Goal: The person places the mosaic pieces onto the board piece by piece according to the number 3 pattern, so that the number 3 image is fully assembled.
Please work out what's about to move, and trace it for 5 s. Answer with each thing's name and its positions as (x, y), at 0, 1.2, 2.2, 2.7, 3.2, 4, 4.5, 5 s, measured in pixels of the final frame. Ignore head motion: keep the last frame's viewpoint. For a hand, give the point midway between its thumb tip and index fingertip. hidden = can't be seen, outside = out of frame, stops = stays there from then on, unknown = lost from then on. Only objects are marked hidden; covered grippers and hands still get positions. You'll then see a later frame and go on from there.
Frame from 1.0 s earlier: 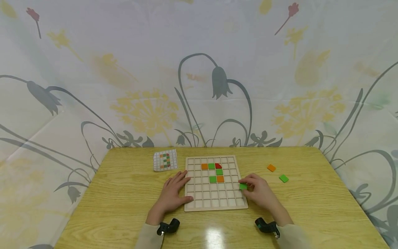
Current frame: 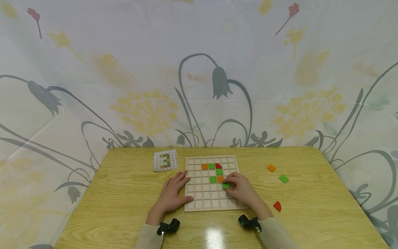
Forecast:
right hand: (225, 186) (224, 187) (222, 187) (222, 186) (223, 185) (240, 181) (264, 185) (273, 197)

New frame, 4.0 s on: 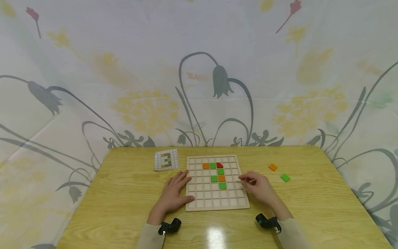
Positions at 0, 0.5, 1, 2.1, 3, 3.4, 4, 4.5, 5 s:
red quarter-circle tile: (279, 205) (279, 205) (279, 205) (276, 199) (271, 193) (264, 189) (249, 185) (231, 187) (224, 193)
right hand: (241, 180) (265, 184) (274, 196) (273, 198) (270, 190) (263, 186) (249, 183) (232, 185) (225, 190)

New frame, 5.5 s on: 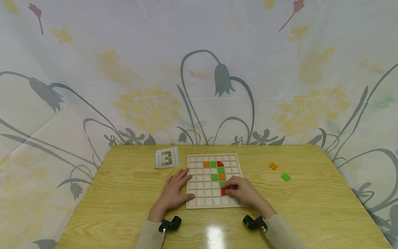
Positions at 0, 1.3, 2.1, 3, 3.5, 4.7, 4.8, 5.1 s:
right hand: (225, 189) (225, 190) (229, 184) (269, 173) (287, 171) (285, 176) stops

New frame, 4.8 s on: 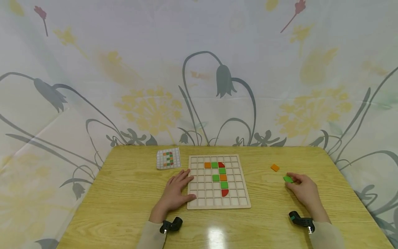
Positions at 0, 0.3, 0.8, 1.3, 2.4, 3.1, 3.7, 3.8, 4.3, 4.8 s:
green square tile: (288, 179) (288, 179) (288, 180) (288, 179) (267, 180) (244, 182) (228, 186) (226, 187) (219, 189) (217, 192)
right hand: (287, 178) (287, 178) (288, 179) (287, 178) (266, 180) (244, 181) (229, 186) (226, 186) (219, 189) (218, 191)

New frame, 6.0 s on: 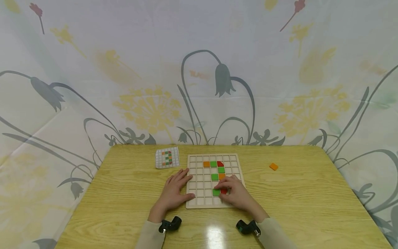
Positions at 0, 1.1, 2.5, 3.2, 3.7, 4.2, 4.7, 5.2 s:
right hand: (218, 191) (225, 184) (277, 166) (274, 170) stops

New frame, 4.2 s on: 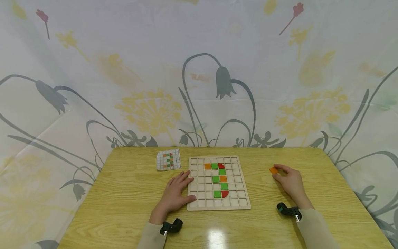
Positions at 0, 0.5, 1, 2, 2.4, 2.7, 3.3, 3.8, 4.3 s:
orange square tile: (274, 170) (273, 170) (275, 171) (261, 174) (246, 177) (237, 181) (224, 187) (215, 191) (209, 194)
right hand: (275, 170) (275, 170) (276, 170) (261, 173) (247, 177) (237, 181) (224, 186) (215, 190) (211, 194)

